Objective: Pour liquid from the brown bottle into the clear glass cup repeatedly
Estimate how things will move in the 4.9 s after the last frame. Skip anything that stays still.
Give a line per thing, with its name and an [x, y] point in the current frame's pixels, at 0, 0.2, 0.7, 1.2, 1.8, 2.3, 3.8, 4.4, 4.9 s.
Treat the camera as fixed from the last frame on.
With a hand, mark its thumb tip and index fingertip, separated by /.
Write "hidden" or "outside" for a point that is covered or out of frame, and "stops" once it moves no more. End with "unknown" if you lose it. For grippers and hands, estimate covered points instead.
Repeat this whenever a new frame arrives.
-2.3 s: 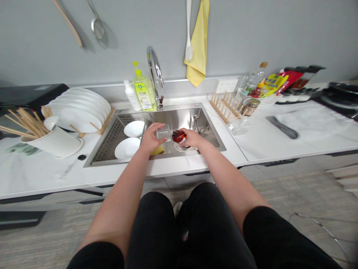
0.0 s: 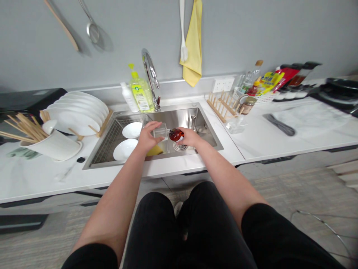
clear square bottle: [160, 132] [160, 131] [162, 127] [163, 124] [164, 122] stops
left hand: [165, 137]/[163, 124] [165, 136]/[163, 123] [166, 133]/[165, 118] [167, 131]/[166, 115] [168, 129]/[168, 114] stops
right hand: [178, 144]/[173, 131] [177, 143]/[173, 130] [176, 141]/[174, 127] [176, 140]/[175, 124] stops

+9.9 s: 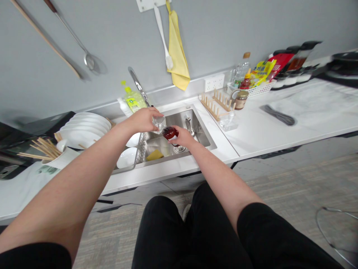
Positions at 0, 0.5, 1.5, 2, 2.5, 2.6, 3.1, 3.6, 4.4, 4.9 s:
clear square bottle: [159, 123] [159, 122] [161, 120] [162, 120] [162, 119] [163, 119] stops

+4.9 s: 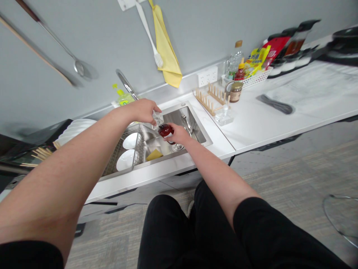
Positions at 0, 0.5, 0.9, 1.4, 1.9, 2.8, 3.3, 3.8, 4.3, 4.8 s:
clear square bottle: [158, 118] [158, 118] [159, 118] [158, 118] [159, 118] [159, 119] [157, 119] [149, 126] [142, 149] [144, 159]
brown bottle with white label: [166, 132] [166, 131] [166, 131] [166, 131] [166, 132] [166, 132] [167, 132] [166, 132] [167, 134] [176, 138]
left hand: [156, 125]/[160, 112] [156, 125]/[161, 111] [157, 125]/[161, 112] [157, 125]/[161, 112] [157, 125]/[162, 112] [157, 125]/[162, 113] [156, 125]/[160, 113] [154, 132]/[151, 117] [143, 152]/[135, 141] [146, 166]/[139, 153]
right hand: [165, 140]/[164, 125] [165, 140]/[164, 125] [165, 140]/[165, 125] [165, 140]/[164, 126] [165, 140]/[164, 126] [164, 141]/[164, 126] [165, 141]/[164, 126] [164, 141]/[164, 126] [162, 143]/[163, 126] [169, 150]/[172, 130]

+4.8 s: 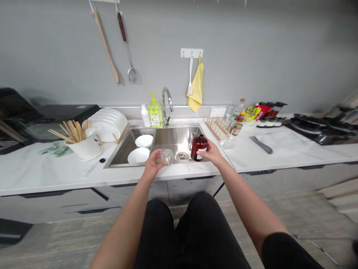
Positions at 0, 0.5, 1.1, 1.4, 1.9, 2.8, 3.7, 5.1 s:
clear square bottle: [166, 157] [167, 157] [167, 157] [169, 157] [171, 158] [171, 157] [171, 160] [173, 161]
brown bottle with white label: [199, 147] [207, 161] stops
left hand: [168, 163]/[162, 151] [168, 163]/[162, 151] [168, 164]/[162, 152] [169, 164]/[163, 152] [160, 164]/[157, 153] unknown
right hand: [196, 153]/[198, 140] [204, 167]/[205, 153] [209, 165]/[214, 153] [170, 172]/[174, 153] [169, 167]/[172, 155] [170, 166]/[172, 153] [168, 169]/[171, 154] [169, 169]/[171, 156]

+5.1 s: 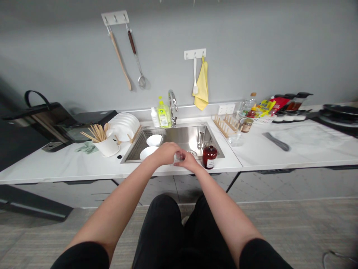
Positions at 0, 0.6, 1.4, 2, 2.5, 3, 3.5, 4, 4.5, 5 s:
clear square bottle: [178, 158] [175, 159] [115, 161] [104, 162] stops
white pump cap with tube: hidden hidden [118, 156] [100, 156] hidden hidden hidden hidden hidden hidden
clear square bottle with white pump: [236, 139] [236, 139] [236, 139] [236, 139] [236, 139] [236, 139] [236, 139] [237, 141] [226, 168] [186, 189]
left hand: [174, 158]/[180, 155] [173, 157]/[175, 155] [123, 160]/[113, 157] [110, 161]/[94, 160] [113, 161]/[93, 161] [178, 153]/[178, 147] [176, 151]/[175, 147] [175, 150]/[173, 146] [185, 173]/[184, 163] [180, 189]/[185, 182]
right hand: [174, 165]/[176, 153] [175, 167]/[175, 154] [164, 161]/[162, 155] [153, 164]/[149, 158] [158, 164]/[154, 157] [217, 165]/[216, 166] [230, 142]/[247, 136] [233, 142]/[243, 141] [223, 172]/[229, 162] [180, 200]/[182, 179]

